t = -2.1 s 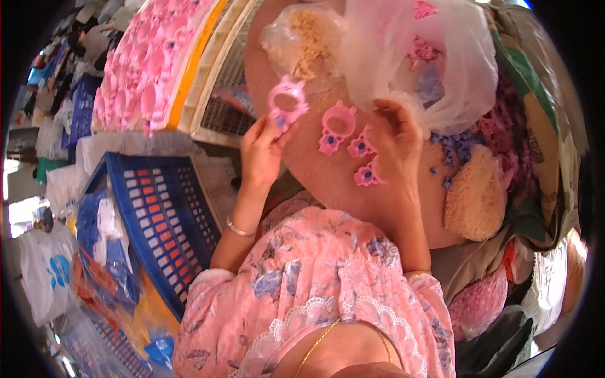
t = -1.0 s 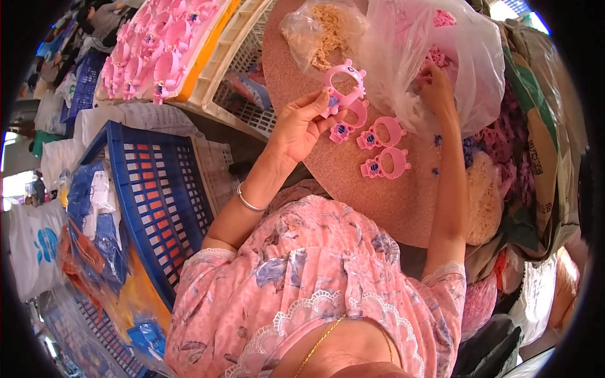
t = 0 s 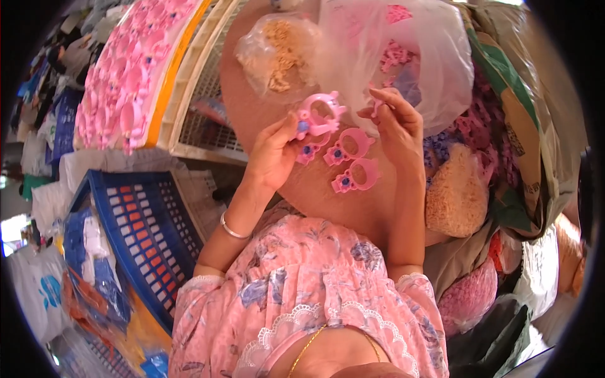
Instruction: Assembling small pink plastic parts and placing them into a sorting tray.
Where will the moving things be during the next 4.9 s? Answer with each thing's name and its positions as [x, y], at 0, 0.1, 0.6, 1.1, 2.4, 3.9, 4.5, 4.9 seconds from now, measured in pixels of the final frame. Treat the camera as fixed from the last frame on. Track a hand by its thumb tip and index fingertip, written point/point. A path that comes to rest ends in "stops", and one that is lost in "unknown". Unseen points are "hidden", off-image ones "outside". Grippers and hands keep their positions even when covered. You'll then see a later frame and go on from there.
pink pig-shaped toy frame: [319, 115] [323, 117] [313, 126] [317, 130] [78, 131] hidden hidden hidden
pink pig-shaped toy frame: [311, 148] [311, 148] [311, 148] [311, 148] [311, 148] [311, 148] [314, 136] [308, 138]
small pink toy arm piece: [375, 107] [357, 117] hidden hidden hidden hidden hidden hidden
left hand: [290, 113]/[302, 119] [295, 113]/[310, 119] [309, 124]/[324, 126] [308, 132]/[321, 134] [90, 140]/[81, 139] [308, 166]/[295, 143] [308, 157]/[290, 139] [305, 152]/[291, 133]
right hand: [377, 107]/[372, 90] [365, 118]/[361, 99] [338, 132]/[335, 121] [320, 122]/[312, 89] [397, 120]/[393, 99] [410, 155]/[408, 147] [380, 82]/[376, 78] [385, 84]/[376, 72]

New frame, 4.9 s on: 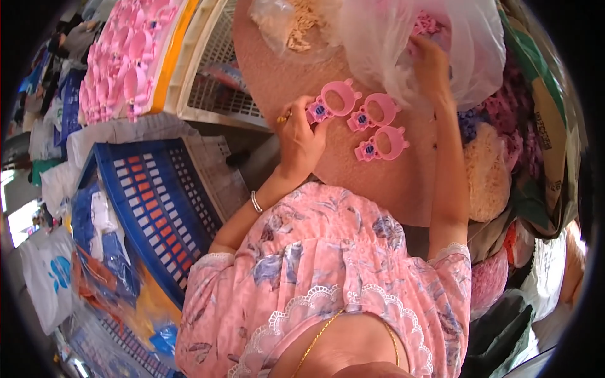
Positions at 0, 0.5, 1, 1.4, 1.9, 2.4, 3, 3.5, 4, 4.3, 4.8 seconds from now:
pink pig-shaped toy frame: [333, 101] [329, 101] [316, 100] [318, 101] [318, 104] [321, 103] [323, 109] [322, 110] [323, 114] [322, 116] [317, 125]
small beige plastic peg: hidden hidden hidden hidden [356, 73] [347, 104] [331, 107] hidden hidden hidden hidden
left hand: [326, 118]/[312, 97] [329, 122]/[313, 96] [323, 123]/[307, 98] [327, 116]/[308, 96] [329, 120]/[307, 96] [333, 123]/[310, 99] [336, 125]/[318, 102] [337, 127]/[318, 103] [340, 130]/[319, 102] [339, 131]/[319, 103] [337, 137]/[317, 112]
right hand: [412, 54]/[403, 41] [352, 97]/[345, 84] [446, 54]/[439, 42] [314, 50]/[302, 45] [359, 74]/[351, 70] [350, 106]/[347, 99] [343, 109]/[342, 105] [340, 113]/[343, 109] [348, 111]/[337, 100] [346, 122]/[338, 111] [338, 130]/[330, 121]

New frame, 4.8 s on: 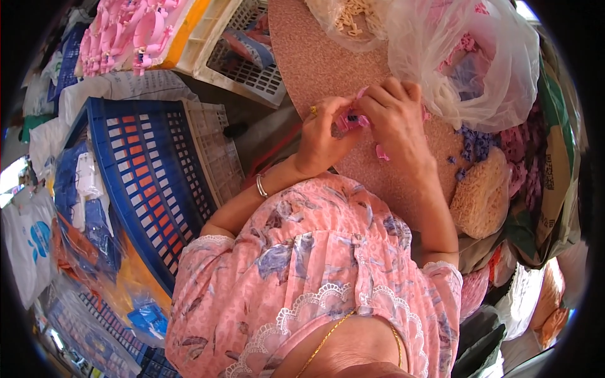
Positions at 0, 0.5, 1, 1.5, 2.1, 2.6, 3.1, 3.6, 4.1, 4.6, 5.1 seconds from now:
pink pig-shaped toy frame: [356, 113] [363, 100] [356, 97] [349, 93] [355, 96] [357, 95] [364, 94] [380, 108] [377, 110] [379, 114] [371, 125]
left hand: [360, 127]/[347, 98] [361, 117]/[344, 91] [356, 114]/[341, 88] [347, 108]/[331, 82] [355, 110]/[339, 85] [358, 112]/[340, 85] [359, 114]/[344, 85] [370, 127]/[365, 95] [368, 129]/[362, 96] [367, 131]/[370, 102] [367, 144]/[356, 110]
right hand: [366, 121]/[359, 110] [412, 63]/[408, 54] [474, 83]/[473, 77] [504, 203]/[506, 200] [493, 193]/[497, 191] [499, 188]/[503, 182] [436, 148]/[434, 135] [389, 131]/[388, 121] [383, 127]/[380, 118] [379, 140]/[373, 126] [384, 133]/[389, 124]

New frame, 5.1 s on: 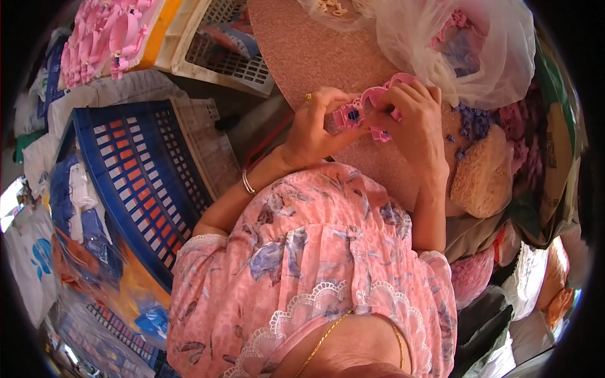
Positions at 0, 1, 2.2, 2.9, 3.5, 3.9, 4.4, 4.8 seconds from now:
pink pig-shaped toy frame: [363, 108] [363, 109] [344, 41] [375, 53] [334, 50] [338, 41] [363, 50] [367, 54]
small pink toy arm piece: hidden hidden [423, 51] [383, 85] [346, 69] [358, 53] hidden hidden
left hand: [361, 128]/[346, 93] [341, 121]/[356, 101] [323, 41]/[342, 47] [356, 64]/[371, 59] [319, 63]/[332, 62] [326, 58]/[333, 51] [351, 75]/[359, 58] [354, 83]/[358, 63]
right hand: [378, 115]/[383, 106] [389, 105]/[387, 92] [422, 64]/[427, 57] [382, 88]/[390, 80] [424, 47]/[425, 34] [445, 37]/[439, 31] [373, 81]/[376, 68] [373, 81]/[374, 63]

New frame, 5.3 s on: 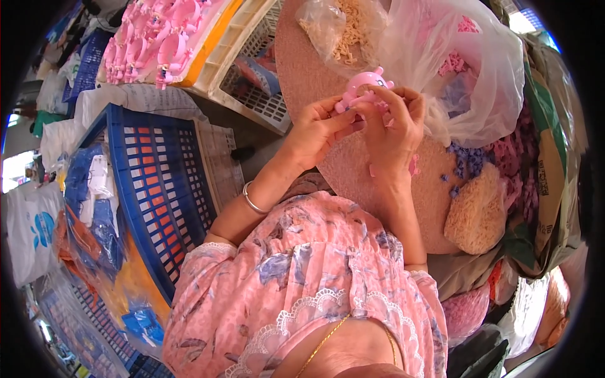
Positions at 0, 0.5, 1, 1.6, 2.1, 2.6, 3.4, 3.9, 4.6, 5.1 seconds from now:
pink pig-shaped toy frame: [365, 90] [367, 115] [135, 62] hidden hidden hidden hidden hidden hidden hidden
pink pig-shaped toy frame: [391, 136] [391, 136] [391, 136] [391, 136] [391, 136] [391, 136] [377, 130] [383, 117] [393, 128] [387, 133]
left hand: [352, 110]/[361, 99] [360, 142]/[371, 124] [148, 77]/[134, 69] [142, 93]/[125, 79] [268, 124]/[249, 104] [365, 181]/[372, 145] [366, 144]/[367, 116] [369, 137]/[365, 105] [374, 148]/[372, 114] [371, 153]/[372, 125]
right hand: [368, 102]/[375, 90] [358, 104]/[392, 68] [439, 111]/[466, 80] [453, 143]/[463, 120] [440, 165]/[445, 152] [405, 163]/[411, 152] [359, 62]/[352, 55] [396, 128]/[399, 117] [397, 143]/[393, 131] [393, 142]/[387, 132]

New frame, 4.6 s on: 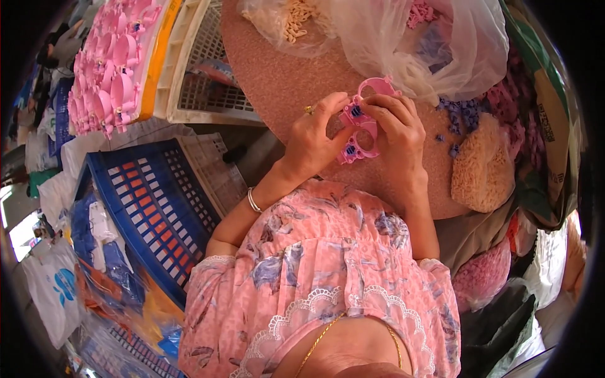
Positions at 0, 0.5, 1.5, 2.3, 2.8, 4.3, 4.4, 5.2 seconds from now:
pink pig-shaped toy frame: [369, 100] [363, 107] [338, 91] [340, 94] [351, 95] [359, 98] [361, 98] [362, 102]
left hand: [354, 125]/[342, 91] [352, 132]/[345, 102] [327, 114]/[318, 86] [329, 114]/[318, 86] [339, 118]/[325, 86] [347, 125]/[331, 94] [347, 127]/[334, 96] [347, 131]/[340, 102]
right hand: [378, 115]/[369, 103] [373, 114]/[364, 106] [483, 157]/[487, 148] [518, 175]/[521, 169] [376, 122]/[373, 119] [360, 109]/[359, 117] [359, 109]/[358, 117] [355, 113]/[357, 122]

